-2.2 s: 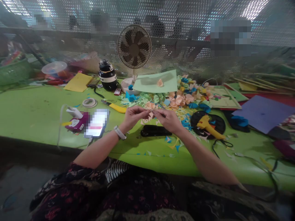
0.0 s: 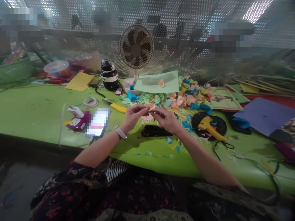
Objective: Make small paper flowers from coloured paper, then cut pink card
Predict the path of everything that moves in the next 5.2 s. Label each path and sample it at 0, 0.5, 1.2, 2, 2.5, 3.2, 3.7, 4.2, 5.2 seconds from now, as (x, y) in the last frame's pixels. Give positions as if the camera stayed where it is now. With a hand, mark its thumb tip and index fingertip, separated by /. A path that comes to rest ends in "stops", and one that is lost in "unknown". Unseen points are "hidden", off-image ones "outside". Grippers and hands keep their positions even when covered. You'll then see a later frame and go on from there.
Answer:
peach paper flower: (151, 107) (150, 108) (151, 109) (151, 108) (151, 109) (144, 106) (148, 108) (152, 113) (143, 106)
left hand: (150, 109)/(147, 110) (150, 109)/(146, 111) (150, 109)/(147, 110) (151, 111)/(149, 110) (151, 111)/(148, 111) (145, 104)/(142, 107) (150, 110)/(147, 110) (151, 115)/(152, 115) (141, 107)/(142, 106)
right hand: (151, 114)/(149, 114) (151, 114)/(150, 114) (151, 113)/(150, 115) (152, 113)/(149, 113) (152, 113)/(149, 112) (154, 111)/(155, 118) (163, 115)/(166, 119) (154, 116)/(151, 114) (156, 117)/(154, 118)

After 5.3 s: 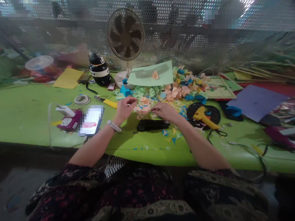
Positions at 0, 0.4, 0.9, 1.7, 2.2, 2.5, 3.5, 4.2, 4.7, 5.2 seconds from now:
peach paper flower: (138, 101) (140, 104) (139, 104) (145, 103) (145, 102) (142, 101) (144, 102) (143, 100) (144, 103) (147, 104)
yellow hot glue gun: (203, 117) (203, 117) (203, 117) (203, 117) (203, 117) (203, 117) (210, 98) (183, 101) (200, 118) (197, 117)
left hand: (136, 102)/(137, 102) (139, 105)/(140, 105) (138, 105)/(139, 104) (143, 105)/(140, 102) (145, 103)/(138, 105) (143, 103)/(138, 104) (143, 104)/(138, 105) (142, 101)/(137, 104) (144, 104)/(139, 106) (147, 108)/(143, 108)
right hand: (152, 111)/(150, 112) (153, 112)/(151, 113) (152, 102)/(150, 102) (150, 106)/(151, 106) (168, 100)/(168, 101) (195, 101)/(193, 102) (199, 106)/(199, 104) (180, 106)/(184, 106) (198, 115)/(202, 113) (149, 104)/(151, 105)

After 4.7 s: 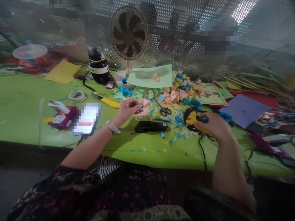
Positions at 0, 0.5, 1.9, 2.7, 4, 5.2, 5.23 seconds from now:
peach paper flower: (144, 104) (147, 106) (143, 101) (137, 95) (145, 104) stops
left hand: (144, 105)/(139, 106) (147, 109)/(142, 109) (142, 101)/(136, 104) (137, 96)/(132, 98) (145, 108)/(141, 108) (145, 104)/(140, 106) (145, 104)/(140, 106)
right hand: (194, 119)/(197, 117) (149, 106)/(151, 106) (163, 102)/(162, 104) (160, 107)/(160, 109) (147, 108)/(145, 109) stops

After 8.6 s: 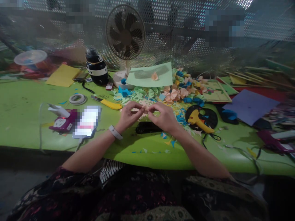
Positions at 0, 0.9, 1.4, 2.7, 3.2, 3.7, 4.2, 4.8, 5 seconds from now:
yellow hot glue gun: (198, 120) (198, 120) (198, 120) hidden (197, 119) (205, 105) (160, 109) stops
right hand: (149, 112)/(149, 114) (151, 112)/(150, 113) (150, 112)/(150, 114) (171, 106)/(170, 106) (196, 127)/(199, 118) (195, 112)/(197, 110) (153, 117)/(158, 120) stops

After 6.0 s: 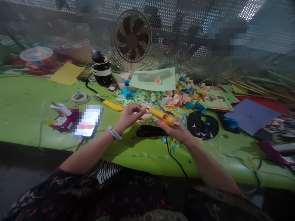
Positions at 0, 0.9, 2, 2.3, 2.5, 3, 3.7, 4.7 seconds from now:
peach paper flower: (145, 110) (145, 108) (146, 110) (147, 111) (148, 112) stops
yellow hot glue gun: (162, 116) (202, 122) (200, 126) stops
left hand: (148, 111)/(143, 116) (146, 109)/(141, 110) unknown
right hand: (156, 122)/(160, 125) (196, 126)/(203, 125) (158, 117)/(158, 117) (156, 118)/(157, 116) (154, 120)/(155, 118) (153, 118)/(154, 117) (154, 117)/(154, 116) (152, 115)/(150, 114)

